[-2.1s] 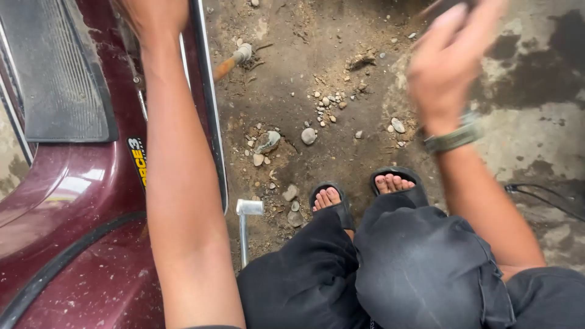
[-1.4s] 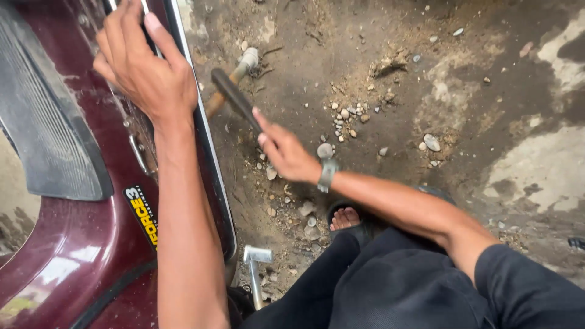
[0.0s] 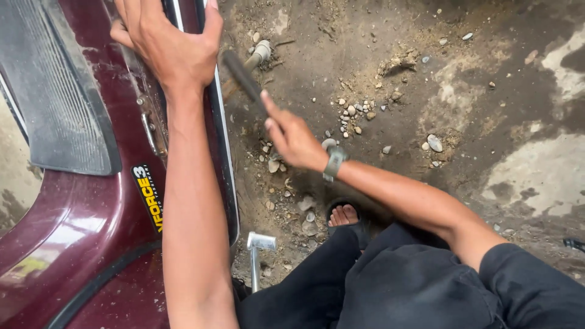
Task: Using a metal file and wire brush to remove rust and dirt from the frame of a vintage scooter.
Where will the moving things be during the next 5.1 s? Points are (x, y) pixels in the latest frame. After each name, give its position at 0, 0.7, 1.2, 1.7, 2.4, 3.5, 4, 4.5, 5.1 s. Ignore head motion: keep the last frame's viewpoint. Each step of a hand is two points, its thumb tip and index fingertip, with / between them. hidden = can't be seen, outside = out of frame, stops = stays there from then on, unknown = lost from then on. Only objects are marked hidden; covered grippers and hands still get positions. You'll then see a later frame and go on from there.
dark flat-handled wire brush: (249, 84) (261, 75) (261, 65) (247, 84) (254, 55) (247, 89) (251, 91) (244, 92) (259, 86)
right hand: (267, 124)/(262, 94) (274, 107)/(267, 80) (278, 98)/(266, 76) (270, 97)/(255, 75) (275, 85)/(257, 66) (243, 126)/(253, 95) (234, 125)/(256, 96) (231, 126)/(250, 93) (249, 118)/(262, 84)

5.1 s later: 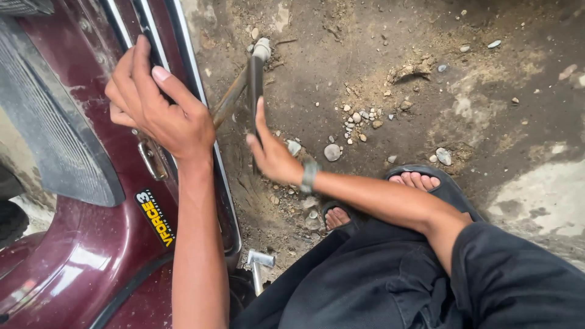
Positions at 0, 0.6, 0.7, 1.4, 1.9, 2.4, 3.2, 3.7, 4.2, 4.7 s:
dark flat-handled wire brush: (256, 108) (250, 107) (248, 76) (231, 111) (232, 128) (239, 122) (237, 141) (237, 140) (230, 145) (237, 136)
right hand: (246, 143)/(260, 105) (267, 131)/(260, 93) (267, 114)/(259, 79) (265, 130)/(247, 101) (255, 148)/(248, 116) (244, 151)/(249, 120) (234, 166)/(247, 129) (233, 167)/(245, 128) (233, 171)/(240, 133) (236, 164)/(246, 123)

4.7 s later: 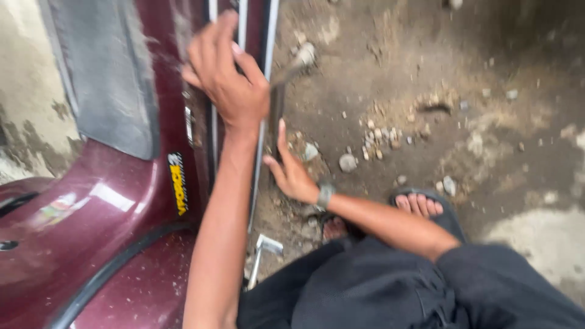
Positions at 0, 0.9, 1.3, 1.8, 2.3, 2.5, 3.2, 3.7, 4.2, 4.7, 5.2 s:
dark flat-handled wire brush: (277, 123) (283, 105) (285, 111) (307, 92) (292, 79) (296, 77) (297, 78) (298, 78) (296, 85) (296, 91) (301, 88)
left hand: (238, 49)/(237, 17) (239, 55)/(240, 20) (243, 52)/(241, 17) (283, 76)/(242, 23) (282, 95)/(248, 28) (281, 97)/(248, 31) (284, 98)/(254, 40) (279, 96)/(247, 32) (278, 92)/(248, 30) (275, 90)/(244, 29) (277, 88)/(245, 25)
right hand: (269, 149)/(287, 115) (276, 142)/(293, 107) (280, 143)/(291, 107) (310, 110)/(297, 85) (301, 84)/(280, 76) (307, 78)/(291, 73) (321, 96)/(304, 88) (313, 100)/(291, 84) (317, 103)/(304, 82) (316, 102)/(308, 78) (315, 106)/(313, 79)

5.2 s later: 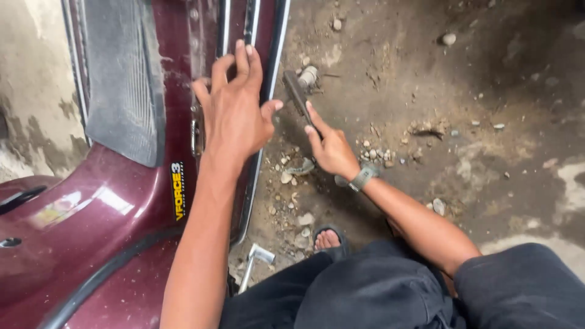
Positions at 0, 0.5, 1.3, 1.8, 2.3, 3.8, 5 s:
dark flat-handled wire brush: (301, 102) (311, 101) (317, 116) (285, 118) (286, 122) (272, 152) (300, 154)
left hand: (278, 104)/(251, 46) (276, 103)/(249, 48) (278, 103)/(248, 46) (278, 103)/(251, 45) (274, 100)/(251, 45) (278, 96)/(259, 41) (297, 95)/(266, 43)
right hand: (314, 120)/(313, 94) (315, 122)/(318, 98) (324, 143)/(326, 118) (295, 131)/(299, 106) (291, 138)/(298, 112) (271, 166)/(276, 139) (303, 176)/(303, 152)

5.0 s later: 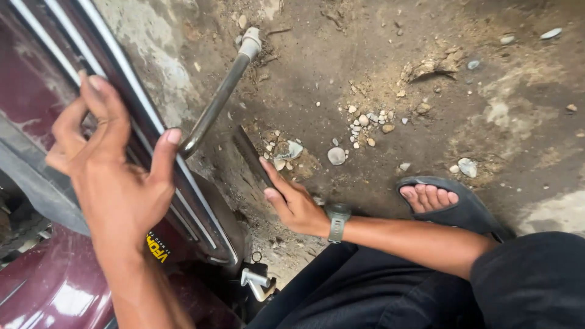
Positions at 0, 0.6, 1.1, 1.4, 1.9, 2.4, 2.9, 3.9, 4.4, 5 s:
dark flat-handled wire brush: (256, 163) (200, 133) (204, 126) (205, 130) (201, 147) (210, 151) (205, 135) (188, 111) (216, 155) (257, 171)
left hand: (177, 128)/(98, 71) (181, 136)/(113, 81) (173, 131)/(113, 80) (176, 126)/(113, 74) (179, 128)/(94, 77) (181, 121)/(91, 66) (180, 119)/(91, 65) (173, 121)/(99, 71) (172, 124)/(100, 73) (176, 126)/(94, 72)
right hand: (266, 190)/(260, 158) (206, 149)/(201, 144) (210, 135)/(221, 135) (214, 138)/(222, 138) (220, 164)/(195, 140) (229, 170)/(203, 138) (221, 155)/(196, 126) (218, 137)/(193, 105) (236, 166)/(218, 133) (274, 189)/(263, 158)

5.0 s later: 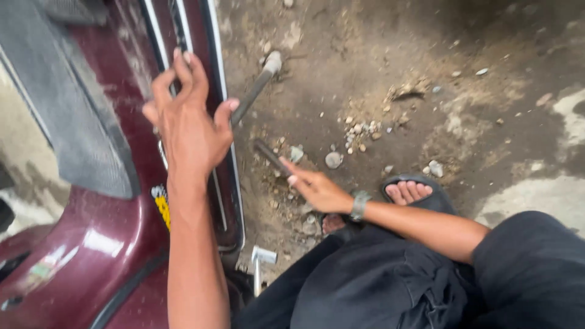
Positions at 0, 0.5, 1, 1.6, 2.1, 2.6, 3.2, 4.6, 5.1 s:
dark flat-handled wire brush: (276, 161) (289, 149) (301, 130) (297, 113) (300, 107) (300, 107) (303, 107) (306, 109) (303, 124)
left hand: (234, 106)/(193, 56) (239, 107)/(196, 54) (237, 106)/(191, 53) (240, 107)/(191, 55) (238, 106)/(193, 57) (238, 128)/(232, 97) (225, 134)/(217, 104) stops
right hand: (291, 174)/(281, 152) (274, 121)/(269, 140) (278, 107)/(282, 128) (283, 99)/(281, 114) (285, 93)/(282, 106) (283, 92)/(285, 108) (285, 100)/(288, 106) (286, 97)/(287, 106) (284, 110)/(283, 116)

